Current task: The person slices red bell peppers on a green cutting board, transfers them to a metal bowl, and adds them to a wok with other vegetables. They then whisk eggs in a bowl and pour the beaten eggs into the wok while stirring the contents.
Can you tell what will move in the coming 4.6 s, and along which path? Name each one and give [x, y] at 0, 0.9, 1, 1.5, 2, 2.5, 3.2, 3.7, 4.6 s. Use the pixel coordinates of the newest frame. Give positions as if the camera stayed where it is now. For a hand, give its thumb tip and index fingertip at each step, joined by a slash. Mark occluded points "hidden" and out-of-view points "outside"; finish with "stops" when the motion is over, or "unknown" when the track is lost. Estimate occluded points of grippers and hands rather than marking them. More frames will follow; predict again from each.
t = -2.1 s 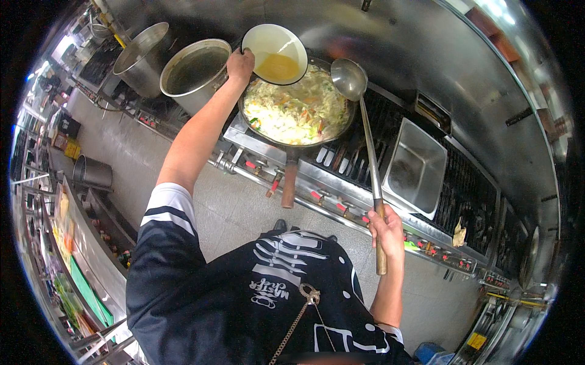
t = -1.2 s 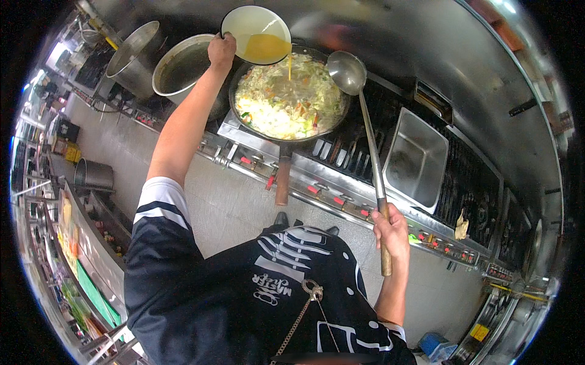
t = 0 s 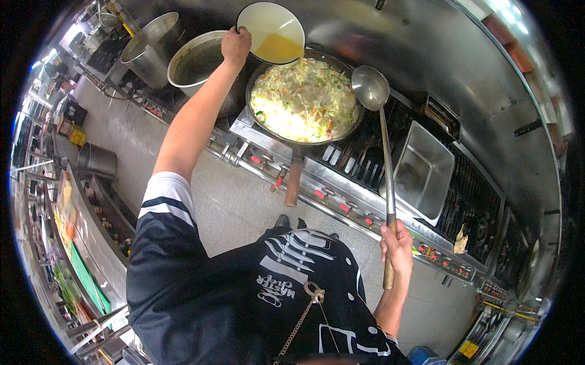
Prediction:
white enamel bowl with dark rim: [271, 33] [288, 30] [283, 32] [259, 49] [262, 48] [260, 45] [262, 47] [268, 37] [267, 38]
long metal ladle with wooden handle: [388, 171] [387, 172] [386, 171] [345, 147] [326, 144] [351, 141] [362, 157] [326, 143] [295, 129]
left hand: [242, 27]/[240, 30] [263, 26]/[258, 28] [258, 28]/[252, 29] [235, 54]/[239, 58] [238, 52]/[238, 54] [235, 49]/[235, 50] [235, 53]/[240, 56] [241, 36]/[246, 40] [241, 35]/[247, 37]
right hand: [383, 226]/[383, 228] [382, 229]/[382, 230] [380, 225]/[380, 227] [348, 185]/[358, 186] [348, 154]/[336, 162] [367, 156]/[357, 163] [369, 199]/[378, 194] [333, 192]/[342, 184] [307, 161]/[294, 164]

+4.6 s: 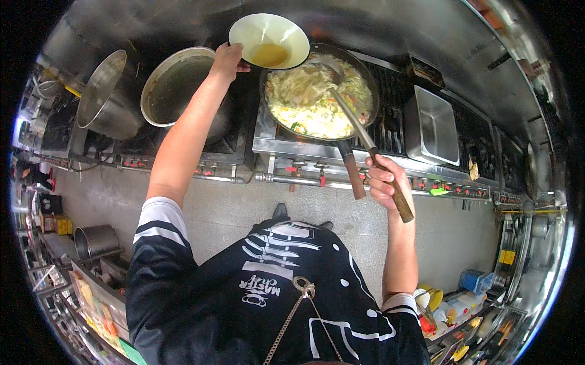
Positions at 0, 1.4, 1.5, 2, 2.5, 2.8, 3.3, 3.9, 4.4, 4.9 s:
white enamel bowl with dark rim: [269, 41] [276, 40] [278, 41] [281, 47] [287, 43] [293, 38] [299, 39] [314, 34] [307, 38] [319, 39]
long metal ladle with wooden handle: [360, 130] [351, 156] [348, 148] [353, 139] [352, 157] [346, 171] [355, 173] [367, 148] [356, 141] [372, 156]
left hand: [239, 44]/[243, 45] [248, 38]/[247, 37] [249, 40]/[248, 39] [254, 44]/[249, 42] [261, 37]/[255, 37] [268, 32]/[262, 31] [275, 30]/[267, 26] [292, 27]/[283, 24] [285, 29]/[279, 18] [300, 33]/[302, 16]
right hand: [382, 156]/[374, 163] [367, 206]/[376, 200] [363, 195]/[373, 191] [355, 168]/[355, 176] [356, 197]/[359, 201] [353, 214]/[361, 211] [362, 220]/[372, 218] [369, 183]/[372, 189] [357, 169]/[356, 177] [376, 199]/[378, 203]

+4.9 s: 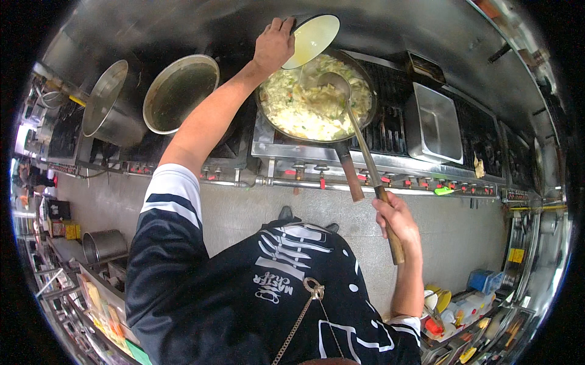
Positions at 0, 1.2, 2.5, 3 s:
white enamel bowl with dark rim: [310, 41] [264, 72] [247, 267] [256, 267]
long metal ladle with wooden handle: [367, 157] [366, 139] [405, 122] [388, 114]
left hand: [291, 36]/[291, 19] [248, 99]/[247, 90] [241, 293]/[239, 282] [255, 296]/[250, 283]
right hand: [373, 201]/[376, 204] [387, 175]/[394, 167] [430, 129]/[428, 139] [407, 146]/[411, 138]

